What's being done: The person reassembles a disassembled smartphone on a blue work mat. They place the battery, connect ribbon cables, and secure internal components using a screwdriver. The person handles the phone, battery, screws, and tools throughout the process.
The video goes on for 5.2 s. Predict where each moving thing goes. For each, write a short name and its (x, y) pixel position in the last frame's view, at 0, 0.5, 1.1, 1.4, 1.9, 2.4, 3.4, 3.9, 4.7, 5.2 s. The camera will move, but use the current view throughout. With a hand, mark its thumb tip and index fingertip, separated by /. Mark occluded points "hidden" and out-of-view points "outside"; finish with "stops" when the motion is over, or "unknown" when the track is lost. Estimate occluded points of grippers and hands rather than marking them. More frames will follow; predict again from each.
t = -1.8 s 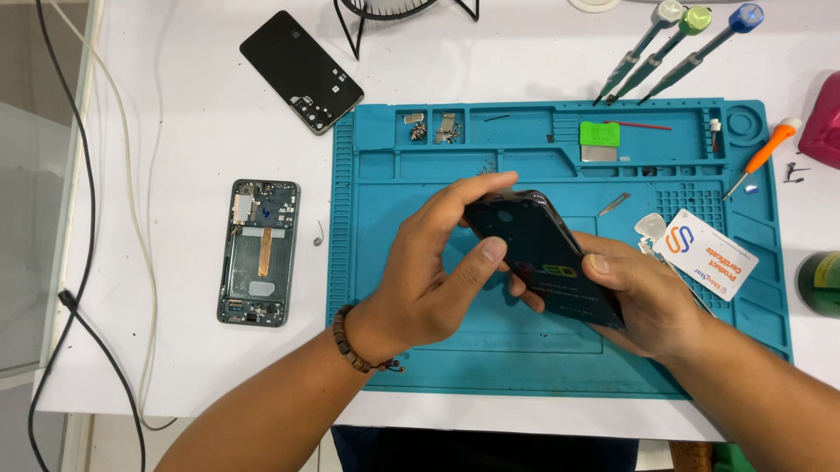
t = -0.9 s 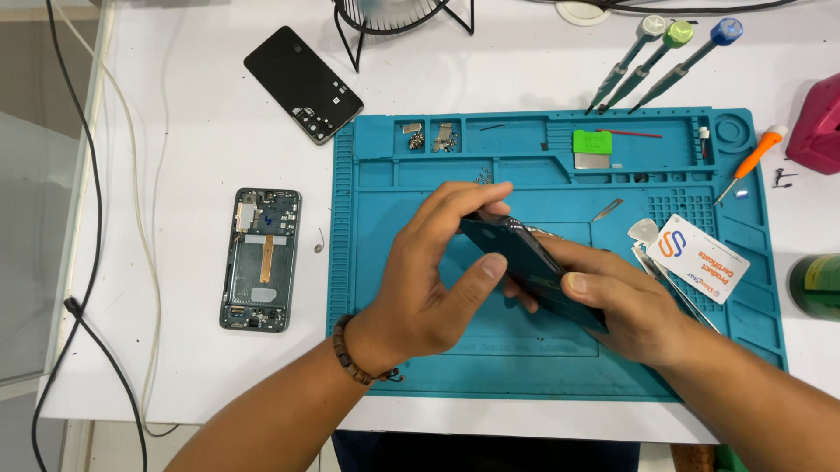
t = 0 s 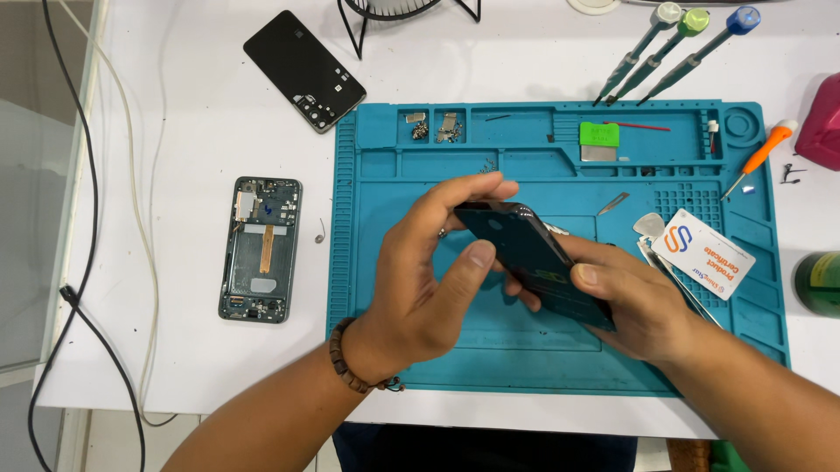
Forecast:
black smartphone with open back: (535, 262) (534, 262) (528, 264) (509, 276) (490, 326) (507, 324) (518, 307) stops
silver precision screwdriver: (556, 229) (556, 229) (556, 229) (556, 229) (556, 229) (556, 229) (698, 210) (659, 223) (642, 258) (632, 266)
tiny screw: hidden hidden hidden hidden hidden hidden hidden (518, 238) (554, 265) hidden
left hand: (482, 244)/(498, 180) (483, 238)/(499, 179) (495, 241)/(498, 183) (414, 200)/(436, 135) (463, 197)/(462, 179) (475, 163)/(467, 182) (467, 188)/(467, 192) (504, 236)/(500, 191) (551, 264)/(544, 226) (572, 308)/(593, 245)
right hand: (580, 271)/(511, 270) (590, 271)/(516, 268) (579, 274)/(502, 261) (512, 327)/(501, 223) (483, 370)/(486, 289) (543, 320)/(550, 262) (736, 200)/(737, 198) (643, 230)/(713, 200) (608, 274)/(668, 277) (616, 279)/(641, 253)

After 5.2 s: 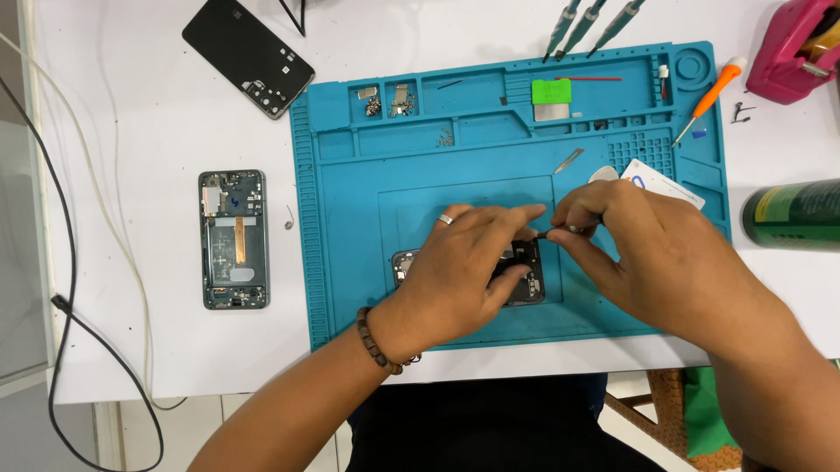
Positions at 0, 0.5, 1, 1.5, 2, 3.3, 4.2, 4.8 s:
silver precision screwdriver: (567, 232) (546, 240) (548, 234) (552, 235) (550, 235) (561, 234) (590, 225) (593, 209)
left hand: (526, 271)/(540, 211) (522, 265)/(520, 229) (518, 312)/(519, 259) (538, 360)/(519, 272) (541, 370)/(534, 272) (430, 190)/(430, 166) (427, 141)/(430, 157) (418, 149)/(412, 157)
right hand: (562, 242)/(581, 215) (523, 252)/(568, 232) (560, 233)/(562, 226) (537, 226)/(571, 229) (538, 249)/(553, 217) (538, 231)/(553, 216) (555, 228)/(583, 197) (568, 204)/(592, 186)

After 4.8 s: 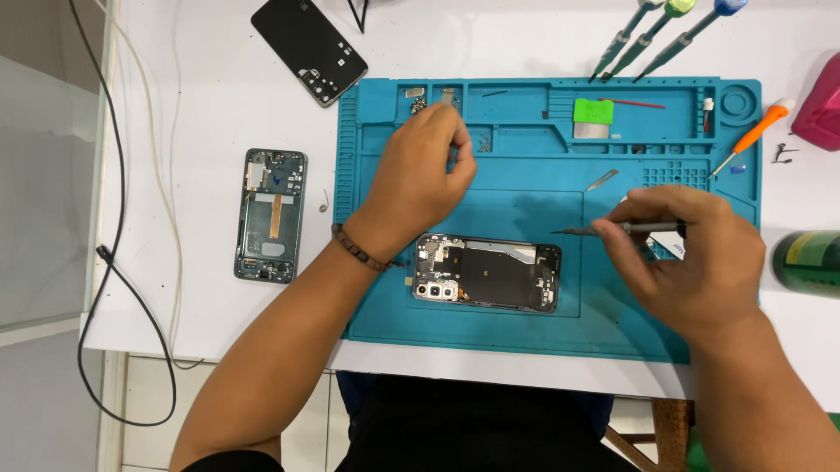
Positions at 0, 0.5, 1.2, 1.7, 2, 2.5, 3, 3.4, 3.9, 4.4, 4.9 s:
silver precision screwdriver: (625, 228) (624, 223) (624, 225) (672, 223) (653, 241) (636, 254) (590, 245) (581, 248) (573, 253) (560, 255) (558, 254)
left hand: (460, 149)/(454, 156) (455, 141)/(464, 117) (461, 137)/(463, 138) (511, 209)/(509, 181) (514, 228)/(509, 203) (520, 228)/(511, 208) (541, 279)/(560, 230) (538, 276)/(557, 230) (477, 178)/(480, 163) (457, 137)/(461, 150) (437, 144)/(456, 155)
right hand: (599, 221)/(626, 206) (599, 217)/(643, 188) (598, 222)/(643, 190) (660, 225)/(736, 206) (640, 237)/(715, 224) (618, 268)/(675, 255) (582, 256)/(602, 231) (570, 257)/(587, 238) (567, 244)/(587, 251) (543, 259)/(579, 253) (553, 247)/(588, 259)

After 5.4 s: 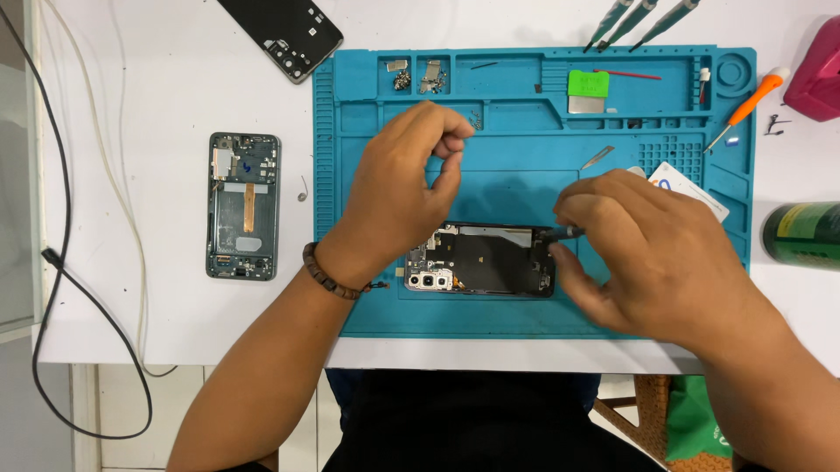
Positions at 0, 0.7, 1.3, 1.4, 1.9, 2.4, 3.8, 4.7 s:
silver precision screwdriver: (564, 232) (575, 232) (575, 230) (573, 230) (577, 229) (660, 218) (589, 260) (573, 260)
left hand: (452, 152)/(468, 142) (478, 181)/(488, 155) (475, 189)/(494, 167) (469, 194)/(494, 171) (488, 200)/(504, 178) (509, 233)/(511, 174) (539, 274)/(572, 225) (530, 261)/(552, 212)
right hand: (565, 237)/(571, 215) (553, 219)/(580, 224) (550, 220)/(573, 215) (544, 228)/(573, 213) (551, 227)/(570, 210) (628, 214)/(726, 184) (588, 268)/(607, 247) (555, 276)/(582, 246)

